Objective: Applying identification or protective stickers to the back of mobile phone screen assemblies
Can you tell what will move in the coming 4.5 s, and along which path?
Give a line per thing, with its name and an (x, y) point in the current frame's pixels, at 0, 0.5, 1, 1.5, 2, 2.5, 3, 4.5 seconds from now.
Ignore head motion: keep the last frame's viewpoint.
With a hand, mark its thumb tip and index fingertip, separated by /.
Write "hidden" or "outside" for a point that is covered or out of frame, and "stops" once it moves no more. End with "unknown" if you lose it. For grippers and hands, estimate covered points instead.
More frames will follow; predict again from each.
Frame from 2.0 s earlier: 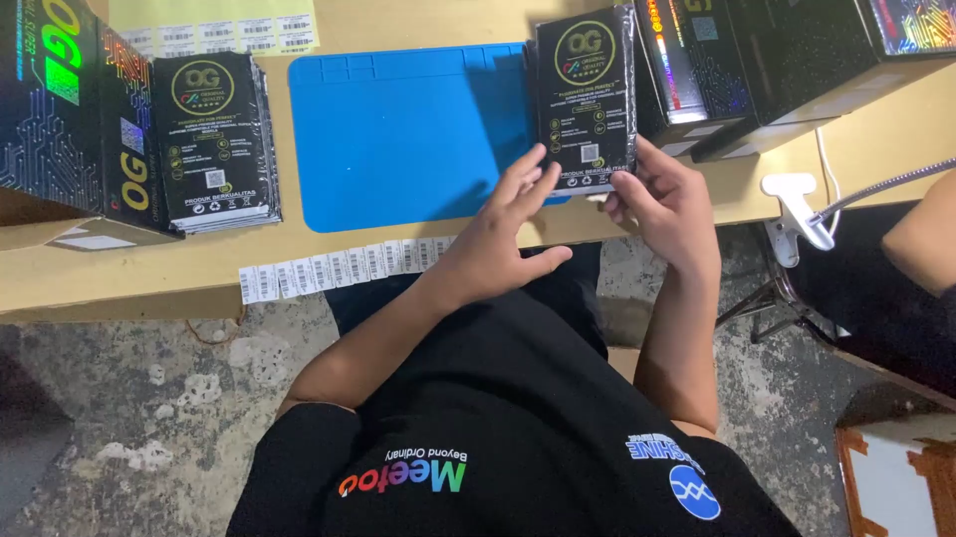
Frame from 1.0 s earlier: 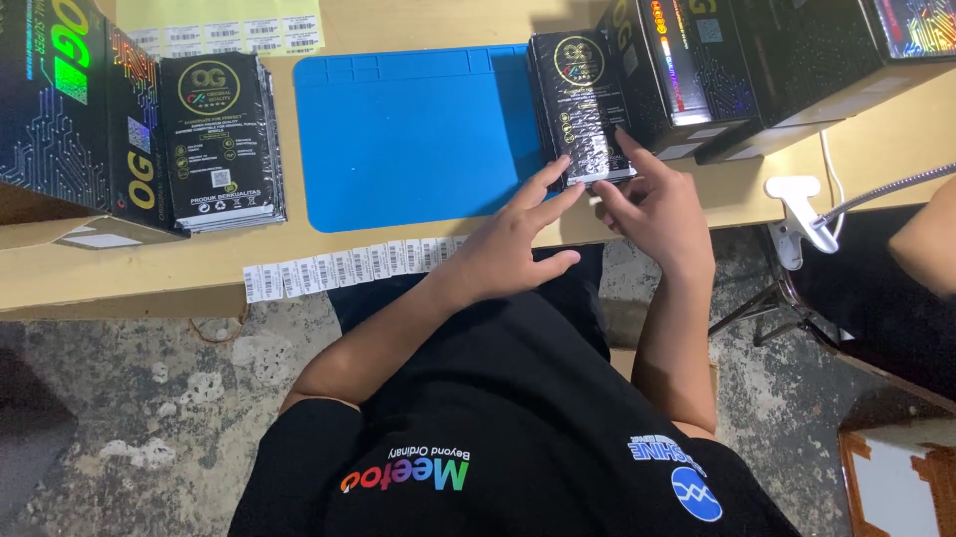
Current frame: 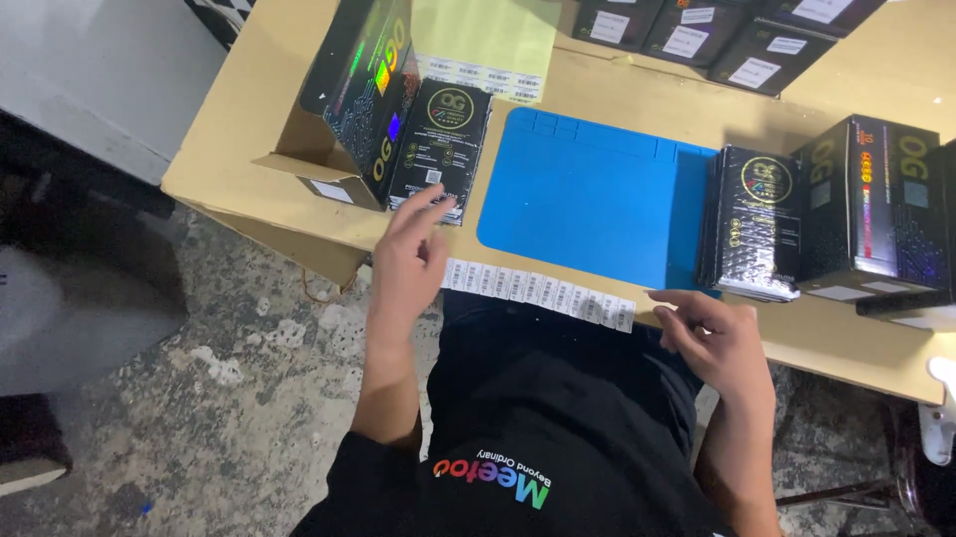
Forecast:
black OG bubble pouch: (441, 146) (443, 154) (498, 191) (619, 267) (633, 279) (633, 279) (604, 237) (591, 238)
phone screen assembly with printed film: hidden hidden hidden hidden hidden (746, 322) (838, 326) (700, 346)
left hand: (439, 233)/(457, 204) (440, 224)/(458, 202) (470, 273)/(470, 242) (557, 287)/(597, 251) (593, 308)/(623, 254) (588, 309)/(628, 251) (577, 279)/(592, 206) (647, 350)/(699, 328)
right hand: (661, 310)/(650, 297) (649, 310)/(641, 300) (656, 313)/(644, 297) (709, 304)/(721, 298) (701, 301)/(695, 298) (745, 330)/(740, 344) (904, 354)/(874, 346) (752, 329)/(742, 353)

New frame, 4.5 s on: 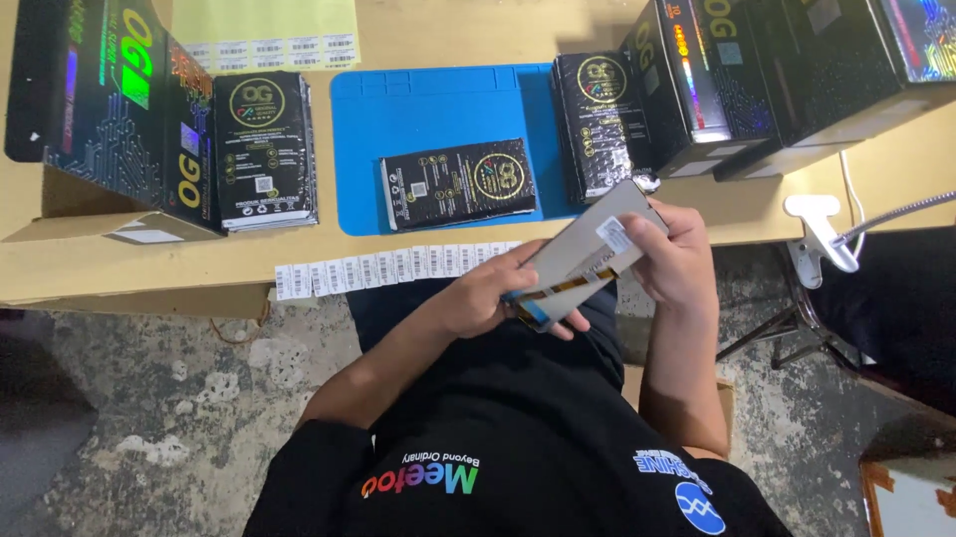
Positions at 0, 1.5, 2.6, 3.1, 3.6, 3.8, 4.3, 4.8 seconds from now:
phone screen assembly with printed film: (586, 254) (491, 166) (479, 161) (469, 147) (442, 135) (443, 137) (471, 154) (506, 171)
left hand: (535, 278)/(578, 237) (498, 300)/(482, 170) (506, 310)/(470, 165) (477, 260)/(455, 143) (461, 230)/(439, 131) (478, 226)/(440, 133) (496, 244)/(469, 151) (516, 270)/(500, 176)
right hand: (627, 219)/(626, 245) (529, 340)/(500, 276) (524, 347)/(491, 270) (511, 335)/(474, 293) (505, 351)/(475, 332) (508, 362)/(483, 341) (517, 357)/(508, 327) (531, 322)/(532, 296)

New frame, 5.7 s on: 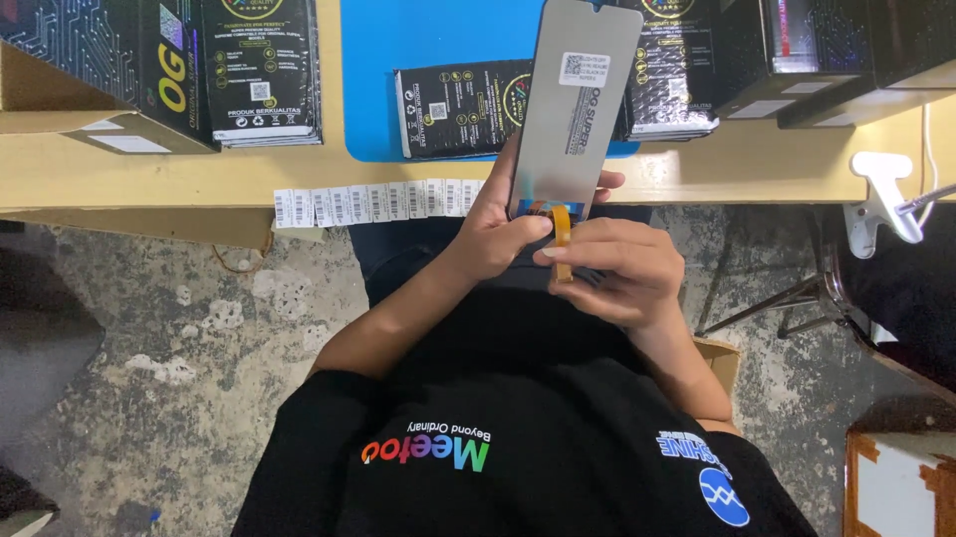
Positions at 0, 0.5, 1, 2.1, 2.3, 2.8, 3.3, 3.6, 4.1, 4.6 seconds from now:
phone screen assembly with printed film: (575, 110) (550, 98) (557, 104) (555, 107) (552, 108) (553, 105) (569, 121) (579, 128) (588, 150) (597, 182)
left hand: (552, 217)/(563, 129) (525, 196)/(512, 120) (548, 197)/(527, 112) (539, 216)/(520, 116) (537, 216)/(515, 117) (533, 209)/(518, 111) (578, 208)/(566, 114) (572, 221)/(587, 146) (566, 227)/(592, 170) (571, 255)/(613, 162)
right hand: (550, 283)/(551, 255) (553, 227)/(591, 173) (540, 206)/(623, 122) (565, 221)/(623, 144) (573, 217)/(614, 151) (579, 215)/(607, 150) (536, 226)/(616, 145) (535, 245)/(594, 181) (574, 285)/(575, 244) (594, 224)/(586, 212)

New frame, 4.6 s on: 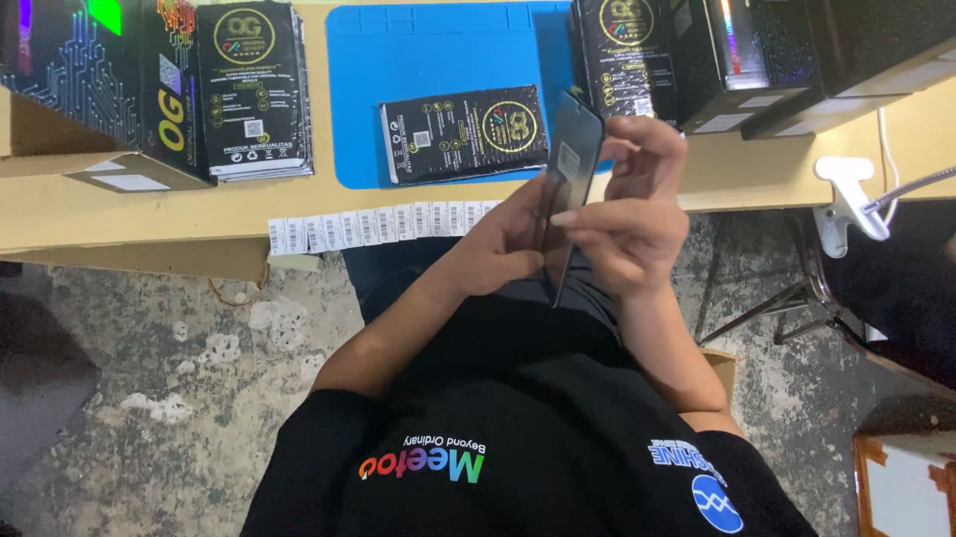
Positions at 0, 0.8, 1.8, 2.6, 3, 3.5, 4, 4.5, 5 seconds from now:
phone screen assembly with printed film: (571, 194) (578, 237) (568, 163) (576, 159) (565, 168) (558, 211) (558, 234) (550, 207) (614, 162)
left hand: (554, 265)/(585, 175) (552, 282)/(575, 185) (555, 227)/(531, 135) (572, 253)/(599, 225) (569, 269)/(580, 265) (571, 256)/(588, 250) (554, 213)/(572, 198) (553, 208)/(563, 182) (550, 231)/(575, 249)
right hand: (569, 232)/(561, 222) (635, 252)/(570, 185) (551, 180)/(631, 86) (578, 165)/(562, 101) (569, 181)/(556, 108) (567, 242)/(546, 138) (562, 268)/(539, 148) (545, 223)/(561, 106) (612, 159)/(616, 134)

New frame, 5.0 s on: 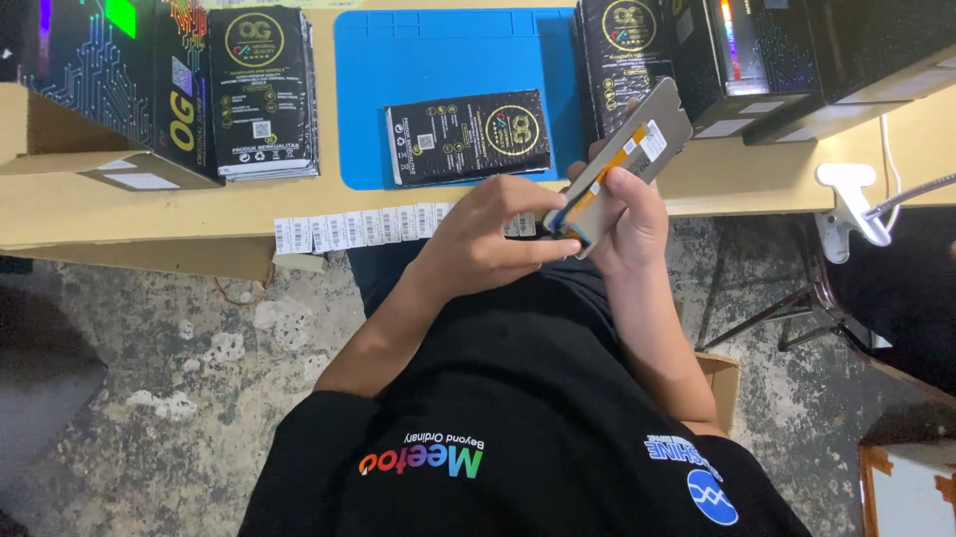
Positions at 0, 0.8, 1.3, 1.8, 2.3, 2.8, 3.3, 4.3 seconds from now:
phone screen assembly with printed film: (618, 167) (582, 134) (601, 157) (561, 98) (533, 116) (558, 154) (554, 155) (550, 167)
left hand: (554, 234)/(578, 252) (517, 194)/(503, 188) (545, 224)/(547, 181) (512, 197)/(502, 156) (463, 208)/(455, 157) (458, 202)/(453, 136) (440, 188)/(435, 130) (447, 192)/(446, 149)
right hand: (617, 164)/(620, 139) (683, 138)/(678, 113) (692, 121)/(697, 111) (527, 253)/(526, 256) (668, 259)/(657, 254) (664, 231)/(658, 231) stops

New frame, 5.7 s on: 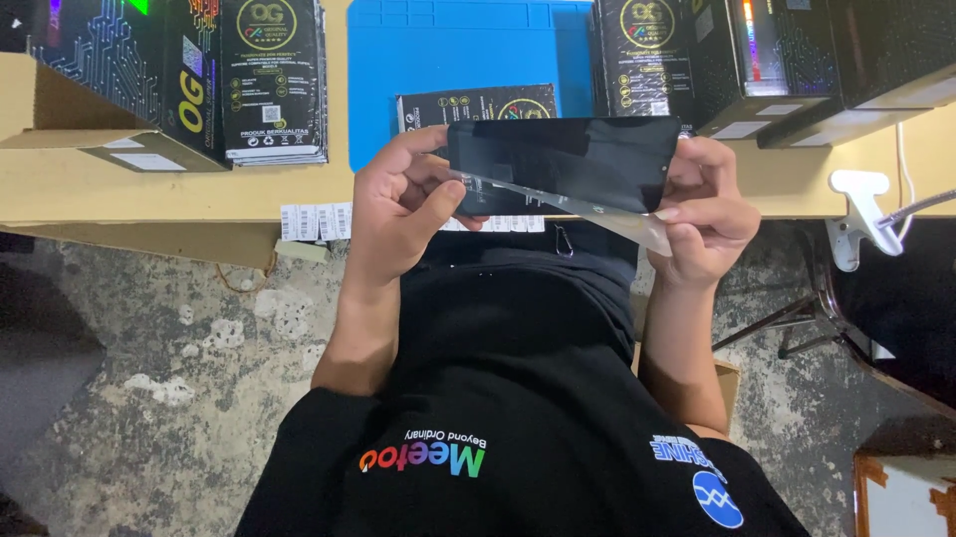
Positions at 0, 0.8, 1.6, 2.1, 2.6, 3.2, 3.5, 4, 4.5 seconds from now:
phone screen assembly with printed film: (563, 166) (570, 188) (563, 195) (567, 203) (570, 220) (572, 212) (568, 200) (530, 152) (556, 121)
left hand: (452, 191)/(455, 140) (470, 208)/(481, 150) (464, 181)/(502, 163) (480, 186)/(512, 176) (490, 204)/(519, 198) (491, 204)/(520, 195) (483, 194)/(510, 181) (455, 167)/(476, 145) (510, 189)/(510, 159)
right hand: (668, 228)/(662, 223) (674, 197)/(681, 210) (667, 213)/(666, 212) (680, 171)/(673, 183) (684, 169)/(683, 176) (697, 191)/(693, 210) (685, 193)/(682, 209) (725, 172)/(726, 181) (554, 273)/(538, 189)

